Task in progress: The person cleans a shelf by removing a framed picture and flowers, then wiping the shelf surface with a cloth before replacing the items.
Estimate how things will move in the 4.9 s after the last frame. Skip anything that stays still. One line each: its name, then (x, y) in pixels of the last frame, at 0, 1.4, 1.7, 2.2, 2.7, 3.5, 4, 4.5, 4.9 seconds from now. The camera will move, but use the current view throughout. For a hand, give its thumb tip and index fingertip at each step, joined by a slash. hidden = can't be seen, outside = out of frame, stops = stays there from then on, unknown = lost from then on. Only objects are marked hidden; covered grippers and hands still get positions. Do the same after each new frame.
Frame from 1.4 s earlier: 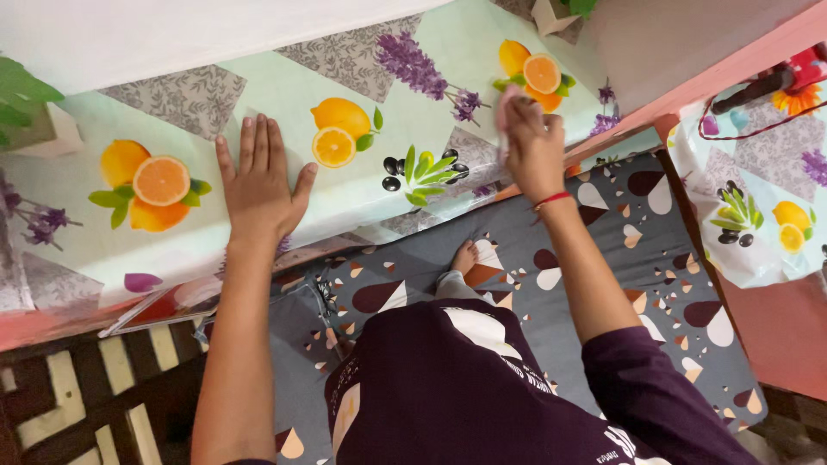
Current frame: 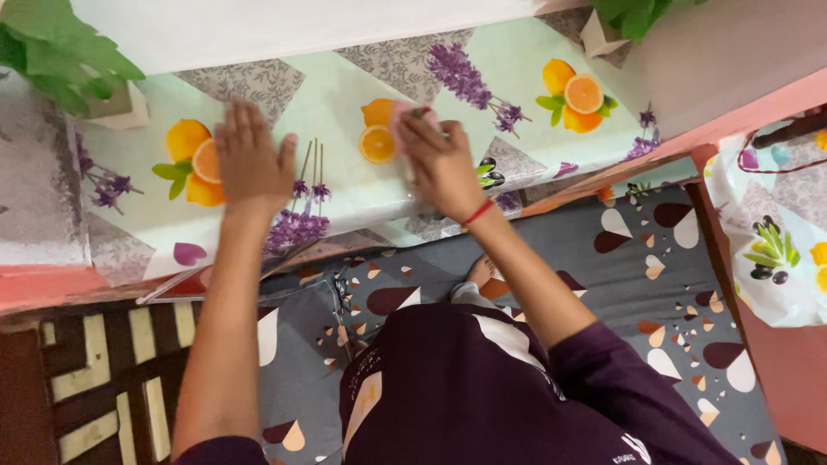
pink cloth: (402, 124) (577, 101) (343, 123) (538, 79) (320, 127) (361, 95) (388, 78) (477, 39) (352, 119)
left hand: (288, 135)/(244, 103) (333, 158)/(297, 118) (330, 158)/(296, 117) (328, 161)/(291, 121) (304, 154)/(277, 115) (314, 154)/(294, 128) stops
right hand: (419, 160)/(401, 131) (573, 128)/(569, 103) (364, 157)/(349, 128) (534, 101)/(530, 77) (347, 160)/(324, 133) (380, 133)/(354, 103) (412, 126)/(393, 91) (481, 72)/(468, 43) (389, 146)/(364, 117)

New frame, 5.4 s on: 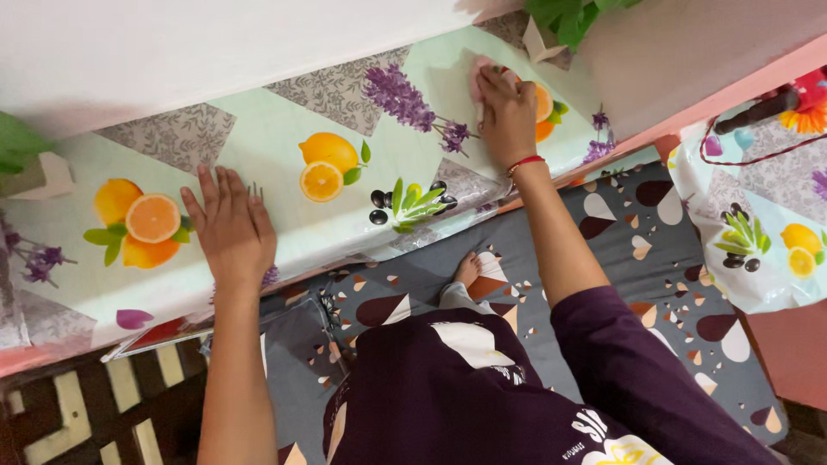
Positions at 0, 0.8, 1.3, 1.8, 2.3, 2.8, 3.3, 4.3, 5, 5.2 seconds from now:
pink cloth: (482, 78) (498, 102) (434, 127) (464, 111) (482, 128) (458, 119) (457, 122) (457, 132) (596, 186) (529, 128)
artificial flowers in white pot: (562, 18) (562, 18) (562, 18) (562, 18) outside outside (329, 44) (343, 40) stops
left hand: (254, 199)/(229, 173) (256, 195)/(232, 169) (258, 194)/(231, 172) (275, 166)/(250, 149) (550, 65)/outside (436, 95)/(421, 59) (339, 136)/(315, 97) (390, 176)/(388, 174) (388, 169)/(385, 169) (392, 156)/(392, 145)
right hand: (480, 106)/(468, 79) (486, 139)/(478, 107) (445, 169)/(431, 140) (472, 142)/(464, 115) (462, 158)/(459, 136) (458, 152)/(453, 120) (459, 150)/(452, 120) (473, 159)/(462, 134) (595, 188)/(599, 171) (529, 159)/(526, 139)

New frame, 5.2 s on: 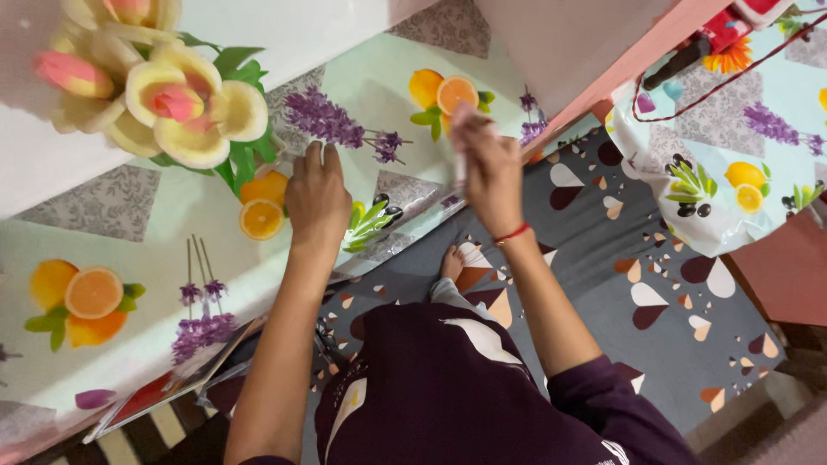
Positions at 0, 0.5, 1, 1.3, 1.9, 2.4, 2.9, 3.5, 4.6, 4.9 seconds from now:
pink cloth: (464, 125) (394, 84) (540, 174) (415, 114) (404, 73) (385, 58) (330, 95) (456, 22) (537, 137) (541, 175)
left hand: (330, 176)/(329, 164) (340, 161)/(339, 130) (343, 161)/(340, 130) (336, 162)/(332, 145) (333, 170)/(324, 136) (332, 170)/(330, 166) (339, 168)/(335, 171) (336, 160)/(338, 169) (434, 76)/(430, 69) (421, 77)/(422, 33)
right hand: (471, 157)/(464, 137) (409, 120)/(392, 92) (542, 174)/(545, 156) (432, 139)/(425, 126) (410, 112)/(390, 85) (409, 97)/(383, 69) (350, 126)/(327, 101) (452, 57)/(461, 19) (522, 169)/(541, 134) (536, 200)/(544, 168)

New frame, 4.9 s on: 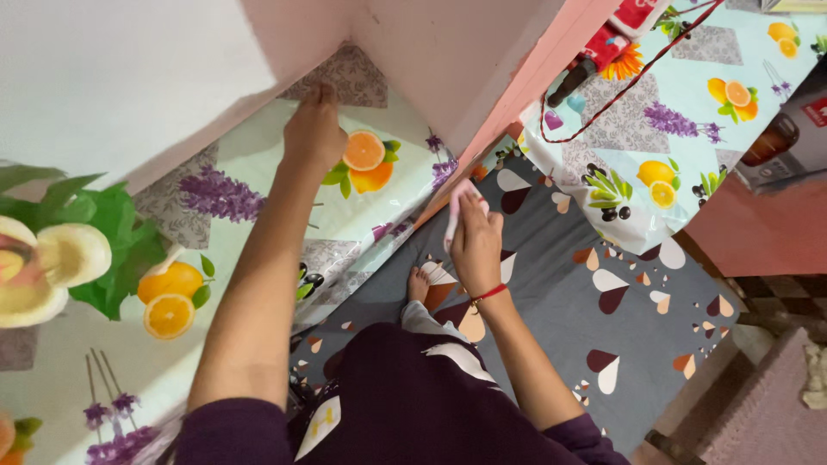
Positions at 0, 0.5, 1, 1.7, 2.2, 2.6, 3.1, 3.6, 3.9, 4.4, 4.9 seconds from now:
pink cloth: (459, 204) (235, 207) (316, 148) (353, 121) (309, 135) (223, 192) (333, 87) (353, 79) (367, 68) (416, 117) (466, 208)
left hand: (330, 127)/(324, 86) (266, 261)/(243, 235) (260, 264)/(238, 236) (262, 264)/(241, 241) (258, 267)/(244, 246) (259, 266)/(245, 247) (256, 262)/(251, 251) (254, 237)/(251, 234) (341, 126)/(341, 101) (345, 118)/(339, 95) (348, 131)/(340, 100)
right hand: (459, 228)/(459, 197) (272, 236)/(238, 212) (327, 176)/(304, 155) (358, 152)/(338, 131) (334, 163)/(305, 147) (265, 212)/(229, 196) (347, 123)/(330, 86) (350, 121)/(351, 79) (356, 111)/(357, 66) (403, 150)/(417, 114) (466, 232)/(463, 197)

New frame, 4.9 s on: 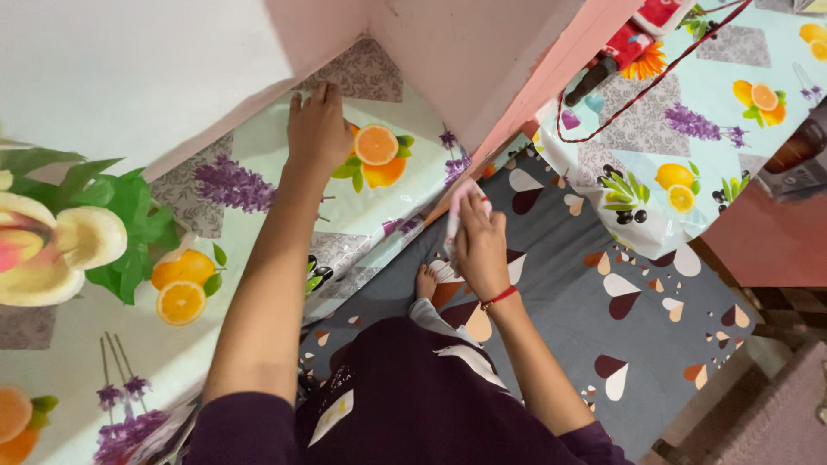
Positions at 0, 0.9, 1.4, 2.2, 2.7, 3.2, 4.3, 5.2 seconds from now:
pink cloth: (460, 204) (403, 117) (410, 207) (443, 152) (439, 213) (428, 231) (436, 232) (315, 448)
artificial flowers in white pot: (65, 230) (65, 230) (65, 230) (65, 230) (65, 230) (134, 150) outside outside
left hand: (340, 121)/(333, 89) (320, 219)/(287, 196) (319, 235)/(303, 208) (318, 268)/(315, 259) (188, 270)/(60, 286) (240, 205)/(195, 172) (367, 128)/(292, 63) (162, 409)/(139, 388)
right hand: (459, 228)/(457, 192) (406, 145)/(401, 119) (421, 243)/(409, 211) (456, 176)/(442, 152) (446, 240)/(438, 207) (432, 260)/(427, 228) (439, 267)/(434, 234) outside/(304, 457)

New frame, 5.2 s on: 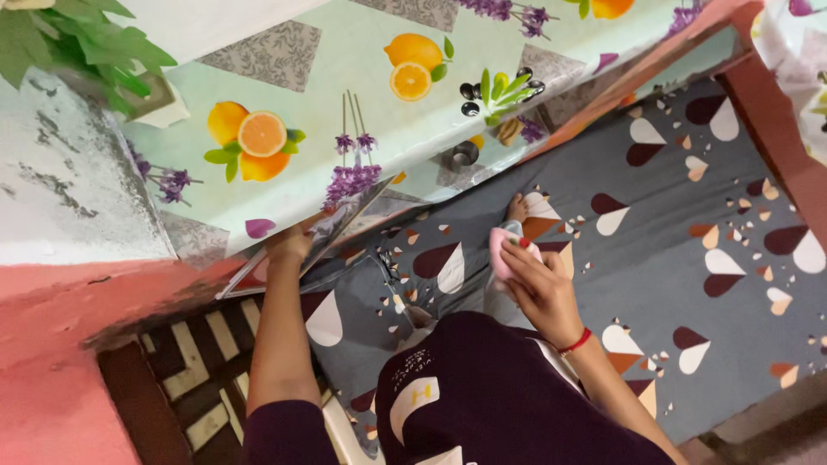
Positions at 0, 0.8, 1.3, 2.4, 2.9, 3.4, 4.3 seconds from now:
pink cloth: (505, 252) (518, 312) (581, 316) outside outside outside (521, 6)
framed picture of white horses: (308, 245) (326, 350) (412, 341) outside outside outside outside
left hand: (310, 231)/(295, 207) (301, 361)/(314, 333) (357, 362)/(357, 331) outside outside outside (321, 46)/outside
right hand: (506, 284)/(499, 253) (498, 292)/(514, 258) (586, 280)/(587, 279) outside outside outside outside

